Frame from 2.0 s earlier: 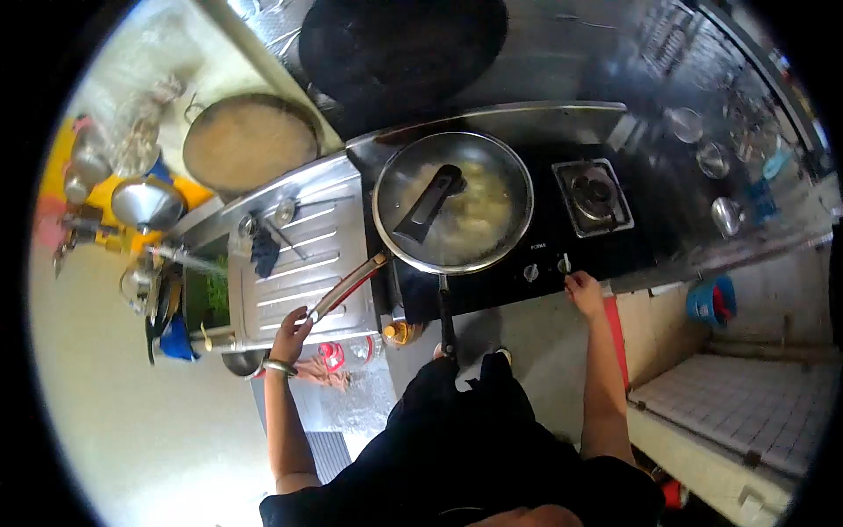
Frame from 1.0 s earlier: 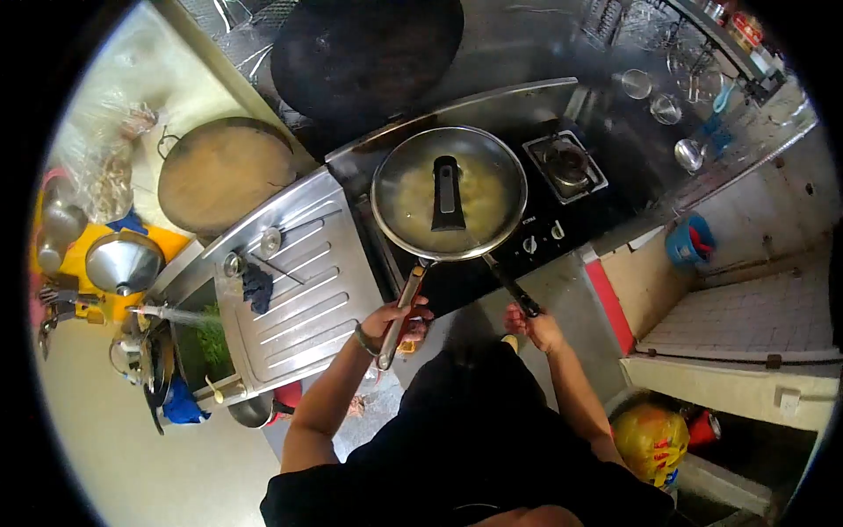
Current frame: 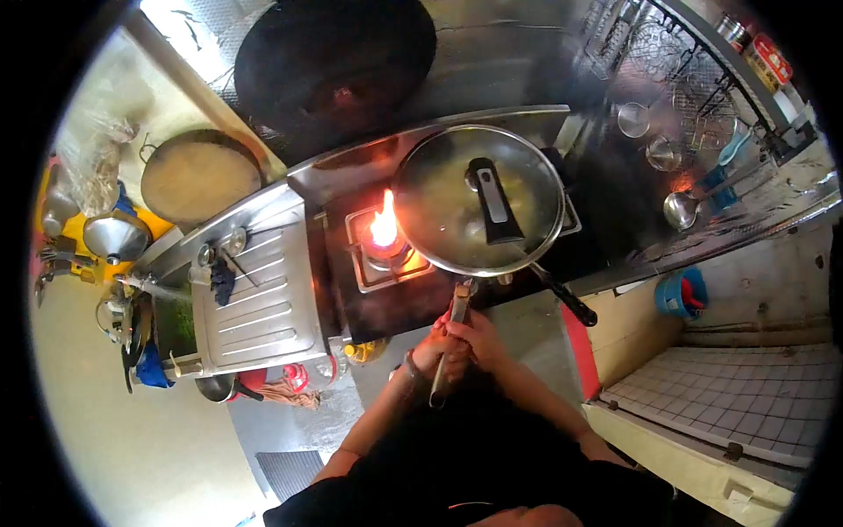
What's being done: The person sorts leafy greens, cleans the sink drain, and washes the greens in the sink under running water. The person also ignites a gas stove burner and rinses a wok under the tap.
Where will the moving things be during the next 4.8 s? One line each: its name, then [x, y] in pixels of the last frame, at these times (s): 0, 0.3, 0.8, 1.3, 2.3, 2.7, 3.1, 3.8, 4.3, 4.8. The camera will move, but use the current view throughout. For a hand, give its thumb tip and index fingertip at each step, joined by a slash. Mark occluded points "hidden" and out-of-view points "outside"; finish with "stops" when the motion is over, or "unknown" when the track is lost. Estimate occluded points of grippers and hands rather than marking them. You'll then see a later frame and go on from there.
frying pan with glass lid: [479, 200] [536, 188] [548, 180] stops
left hand: [462, 343]/[462, 331] [527, 303]/[528, 297] [587, 298]/[588, 290] [550, 326]/[551, 321] [438, 387]/[433, 383] [395, 432]/[390, 430] [398, 454]/[396, 452] [386, 468]/[389, 465] stops
right hand: [451, 324]/[446, 319] [518, 284]/[511, 281] [571, 282]/[564, 279] [614, 263]/[616, 259] [545, 289]/[549, 283] [501, 274]/[508, 275] [504, 268]/[512, 272] [489, 269]/[512, 278] [500, 270]/[510, 275] [500, 273]/[508, 275]

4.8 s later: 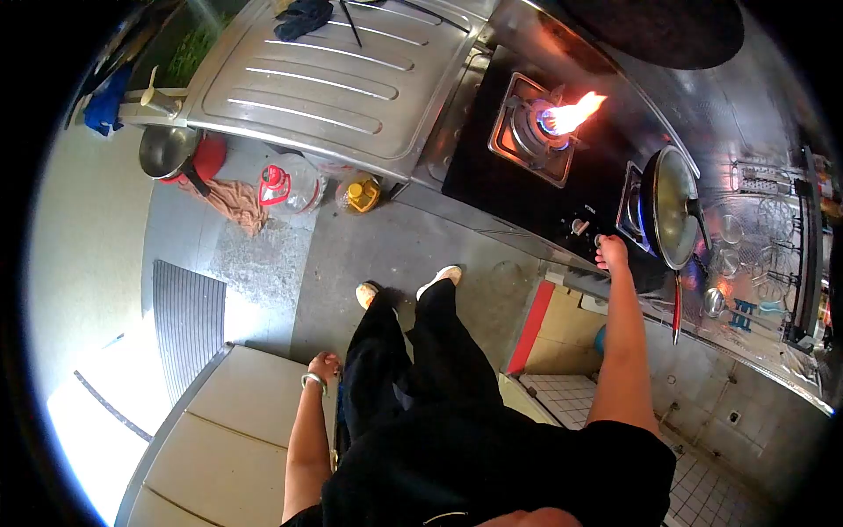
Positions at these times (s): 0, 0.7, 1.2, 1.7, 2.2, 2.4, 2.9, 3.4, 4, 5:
large black wok: [652, 26] [652, 26] [652, 26] [652, 26] outside [677, 3] [718, 18] outside hidden [125, 91]
left hand: [332, 356]/[335, 355] [325, 351]/[328, 350] [301, 328]/[299, 324] [336, 227]/[331, 221] [355, 289]/[349, 286] [343, 292]/[341, 296] [387, 115]/[394, 123] [155, 161]/[182, 156] [92, 152]/[102, 142] unknown
right hand: [600, 236]/[600, 241] [603, 236]/[602, 253] [528, 288]/[527, 298] unknown

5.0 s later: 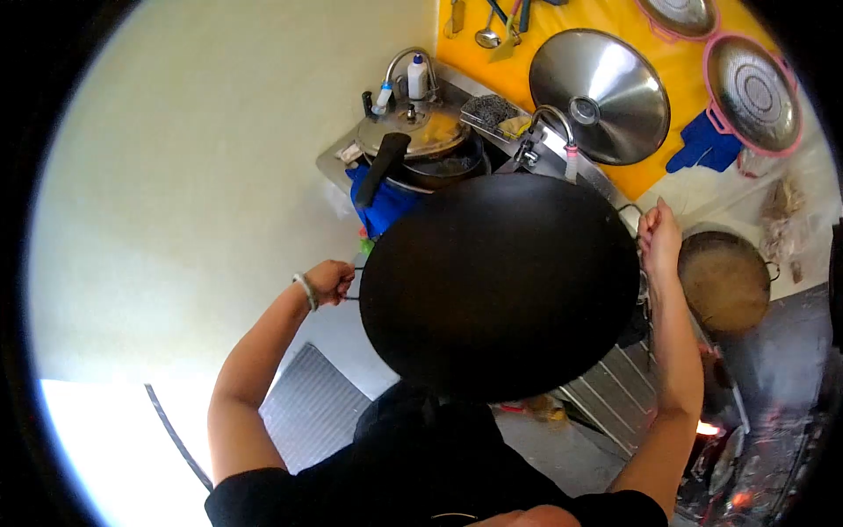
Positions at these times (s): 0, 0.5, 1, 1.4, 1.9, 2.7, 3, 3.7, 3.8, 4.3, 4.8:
large black wok: [499, 286] [496, 257] [514, 244] [555, 262] [526, 253] [541, 241] [551, 255] [510, 232] [503, 232] [476, 215] [486, 170]
left hand: [356, 263]/[346, 279] [395, 179]/[398, 192] [430, 166]/[433, 173] [463, 199]/[462, 204] [452, 183]/[454, 185] [444, 228]/[441, 216] [460, 242]/[459, 237] [432, 203]/[430, 192] [432, 192]/[429, 181] [583, 94]/[582, 85] unknown
right hand: [661, 201]/[652, 217] [615, 250]/[610, 252] [629, 250]/[623, 248] [671, 258]/[665, 258] [635, 251]/[631, 250] [650, 225]/[645, 225] [654, 234]/[649, 233] [610, 239]/[605, 238] [598, 239]/[592, 238] [522, 250]/[520, 254] [521, 223]/[528, 232]

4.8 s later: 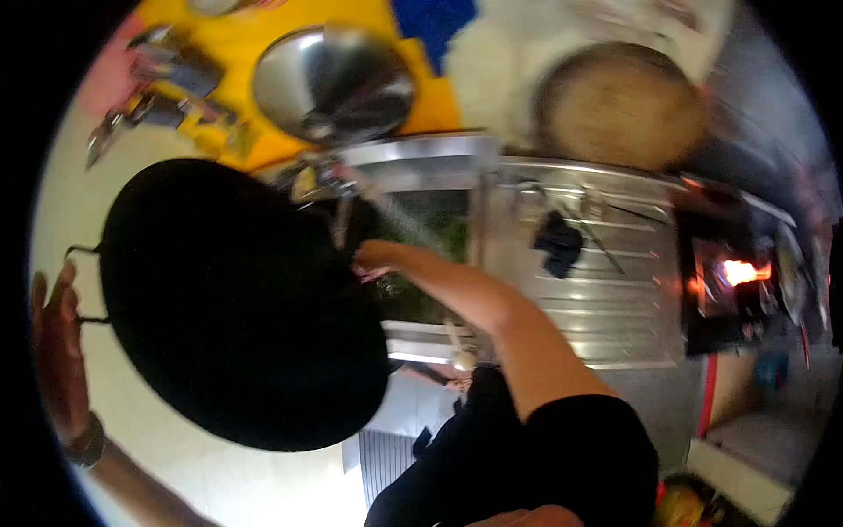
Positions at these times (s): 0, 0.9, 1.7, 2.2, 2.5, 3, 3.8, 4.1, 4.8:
large black wok: [244, 304] [699, 310] [742, 265] stops
right hand: [353, 268]/[362, 271] [758, 239]/[757, 259] [775, 217]/[778, 228] [776, 210]/[767, 201] [685, 302]/[671, 293] [433, 270]/[431, 269] [373, 195]/[371, 202] [372, 240]/[370, 243] [452, 266]/[452, 261]

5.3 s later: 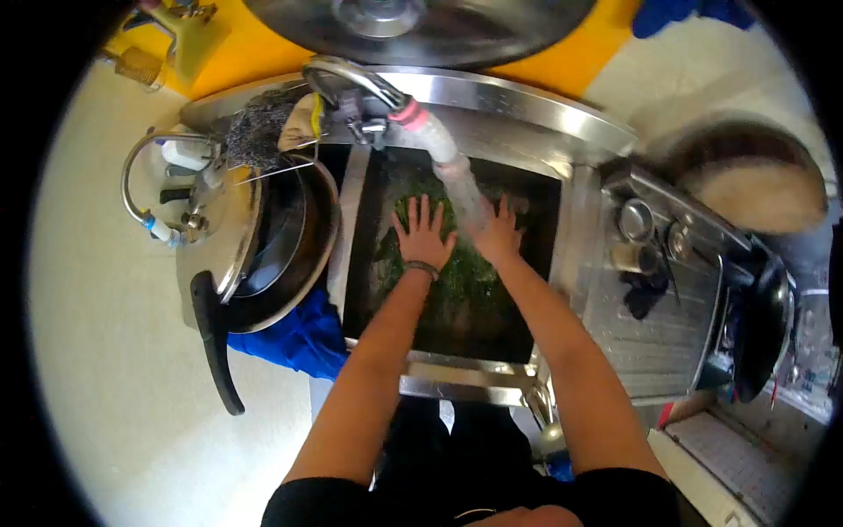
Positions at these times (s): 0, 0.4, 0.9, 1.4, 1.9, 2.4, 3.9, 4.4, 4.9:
bunch of leafy greens: [456, 250] [452, 240] [445, 239] [449, 242] [446, 240] [447, 244] [445, 236] [442, 240] [435, 240]
left hand: [452, 234]/[438, 205] [455, 229]/[438, 205] [411, 271]/[395, 281] [413, 266]/[405, 276] [440, 265]/[424, 277] [433, 282]/[412, 280] [430, 294]/[443, 277] [435, 277]/[441, 254] [413, 269]/[413, 242]
right hand: [472, 224]/[489, 202] [457, 225]/[473, 198] [477, 252]/[504, 263] [490, 246]/[514, 243] [484, 251]/[500, 249] [503, 256]/[516, 257] [487, 266]/[487, 242] [480, 254]/[485, 230] [466, 258]/[462, 243]

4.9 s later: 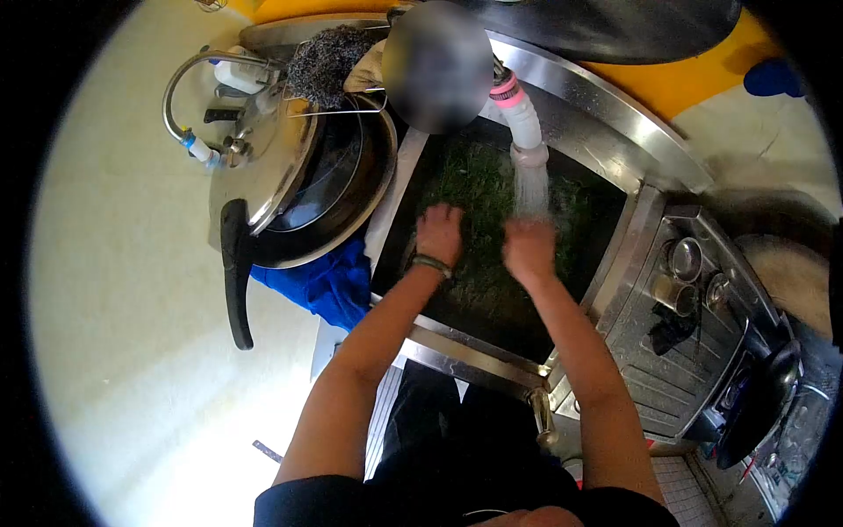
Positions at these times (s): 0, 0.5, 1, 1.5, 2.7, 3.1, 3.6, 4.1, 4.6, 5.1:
bunch of leafy greens: [485, 215] [493, 219] [496, 218] [491, 226] [499, 224] [508, 237] [499, 214] [492, 224] [505, 229] [497, 225]
left hand: [455, 239]/[462, 212] [489, 242]/[490, 208] [494, 239]/[490, 204] [453, 232]/[420, 244] [486, 251]/[475, 258] [519, 270]/[511, 264] [493, 264]/[476, 263] [459, 213]/[445, 202] [487, 222]/[472, 194] [481, 255]/[484, 231]
right hand: [512, 243]/[511, 226] [506, 240]/[522, 213] [512, 230]/[532, 206] [530, 258]/[552, 277] [506, 252]/[505, 263] [524, 260]/[545, 265] [527, 249]/[560, 260] [527, 219]/[546, 207] [542, 214]/[564, 210] [551, 209]/[567, 205]

